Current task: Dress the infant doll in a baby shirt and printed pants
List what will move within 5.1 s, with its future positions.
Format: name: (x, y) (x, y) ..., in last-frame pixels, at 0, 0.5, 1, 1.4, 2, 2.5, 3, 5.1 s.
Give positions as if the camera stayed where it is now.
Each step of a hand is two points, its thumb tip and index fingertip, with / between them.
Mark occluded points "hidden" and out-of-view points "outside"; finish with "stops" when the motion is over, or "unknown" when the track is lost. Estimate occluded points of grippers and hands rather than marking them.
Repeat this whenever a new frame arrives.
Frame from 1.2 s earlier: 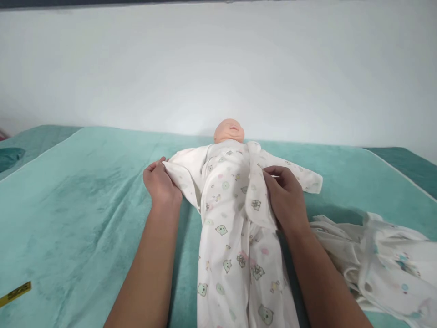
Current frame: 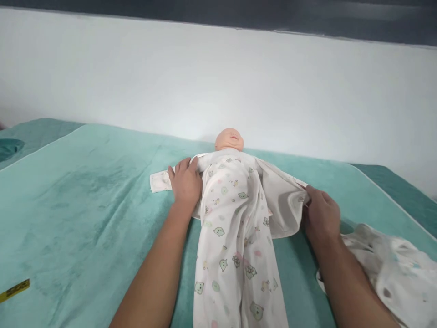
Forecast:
infant doll: (230, 187) (230, 187) (230, 187) (231, 183) (242, 185) (252, 187) (241, 187) (222, 183)
baby shirt with green bear print: (272, 193) (265, 188) (265, 183) (199, 193) (201, 193) (207, 195) (200, 195) (274, 192)
left hand: (193, 173)/(199, 160) (198, 174)/(198, 157) (191, 172)/(188, 160) (187, 167)/(190, 168) (183, 167)/(186, 163) (184, 173)/(186, 159) (180, 172)/(186, 163) (252, 166)/(255, 164)
right hand: (302, 187)/(303, 195) (261, 167)/(258, 163) (269, 158)/(269, 146) (195, 168)/(191, 170) (202, 165)/(197, 161) (211, 162)/(208, 158) (208, 165)/(205, 164) (284, 174)/(278, 167)

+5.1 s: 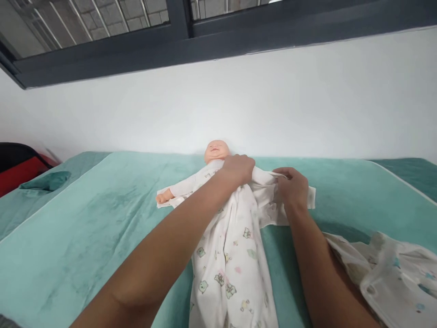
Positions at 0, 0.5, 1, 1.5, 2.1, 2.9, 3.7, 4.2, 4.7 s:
baby pants with green bear print: (231, 264) (231, 264) (231, 264) (217, 257) (216, 260) (223, 305) outside outside outside
left hand: (244, 176)/(249, 173) (233, 172)/(240, 169) (243, 173)/(243, 168) (210, 201)/(202, 184) (208, 197)/(200, 204) (203, 239)/(197, 229) (197, 290)/(190, 276) outside/(195, 286) outside/(186, 301)
right hand: (280, 180)/(274, 173) (293, 182)/(297, 174) (268, 172)/(267, 164) (233, 189)/(238, 182) (235, 187)/(244, 192) (245, 240)/(250, 233) (244, 278)/(251, 276) (242, 325)/(244, 292) outside/(259, 315)

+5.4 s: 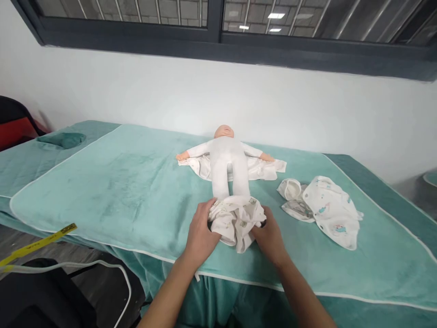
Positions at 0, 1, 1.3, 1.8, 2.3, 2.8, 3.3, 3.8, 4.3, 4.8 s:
baby pants with green bear print: (236, 220) (222, 240) (228, 220) (226, 170) (227, 160) (223, 164) (226, 159) (210, 159) (220, 128) (199, 198)
left hand: (219, 224)/(217, 201) (174, 223)/(201, 231) (183, 234)/(198, 220) (207, 139)/(196, 134) (206, 108)/(193, 111) (204, 113)/(178, 122) (181, 87)/(167, 98) (232, 54)/(229, 15) (228, 160)/(220, 149) (197, 192)/(184, 181)
right hand: (245, 223)/(251, 210) (251, 247)/(252, 218) (233, 196)/(253, 186) (238, 85)/(249, 93) (237, 85)/(251, 83) (266, 58)/(277, 95) (259, 70)/(289, 94) outside/(249, 46) (236, 25)/(251, 17) (208, 149)/(204, 141)

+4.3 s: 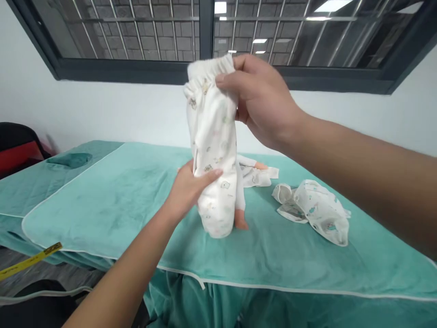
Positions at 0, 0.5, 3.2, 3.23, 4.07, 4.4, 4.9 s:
infant doll: (240, 178) (240, 178) hidden hidden (161, 159) stops
baby shirt with green bear print: (254, 176) (254, 176) (220, 188) (221, 187) (200, 184) (215, 193) (215, 196)
baby pants with green bear print: (215, 146) (201, 206) hidden hidden hidden hidden hidden
left hand: (223, 169)/(217, 161) (199, 199)/(187, 190) unknown
right hand: (221, 85)/(229, 82) (206, 161)/(203, 154) (200, 151)/(206, 158) (204, 152)/(210, 159) (209, 182)/(214, 187) (210, 215)/(207, 213) (208, 215)/(207, 203)

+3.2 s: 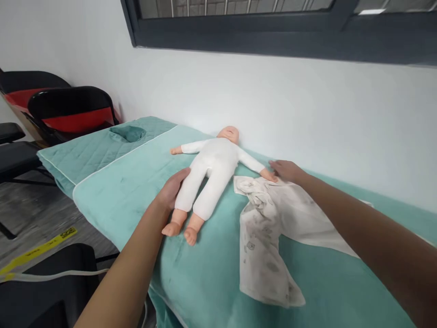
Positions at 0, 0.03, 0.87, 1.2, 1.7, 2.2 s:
baby shirt with green bear print: (281, 221) (283, 221) (280, 236) (313, 271) (313, 278) (348, 289)
right hand: (269, 161)/(272, 173) (274, 165)/(279, 176) (319, 258)/(315, 260) outside/(289, 305) outside/(296, 289) outside/(396, 297)

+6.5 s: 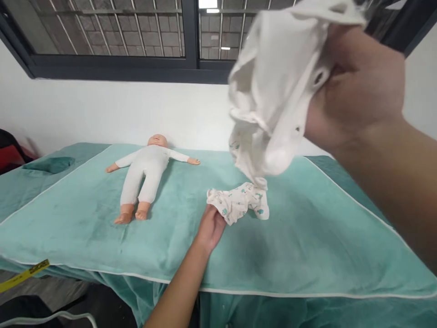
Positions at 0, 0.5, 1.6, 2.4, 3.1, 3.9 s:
baby shirt with teal print: (277, 91) hidden (188, 233) (199, 226) (231, 195) (223, 192)
baby pants with teal print: (238, 202) hidden (308, 212) (311, 219) stops

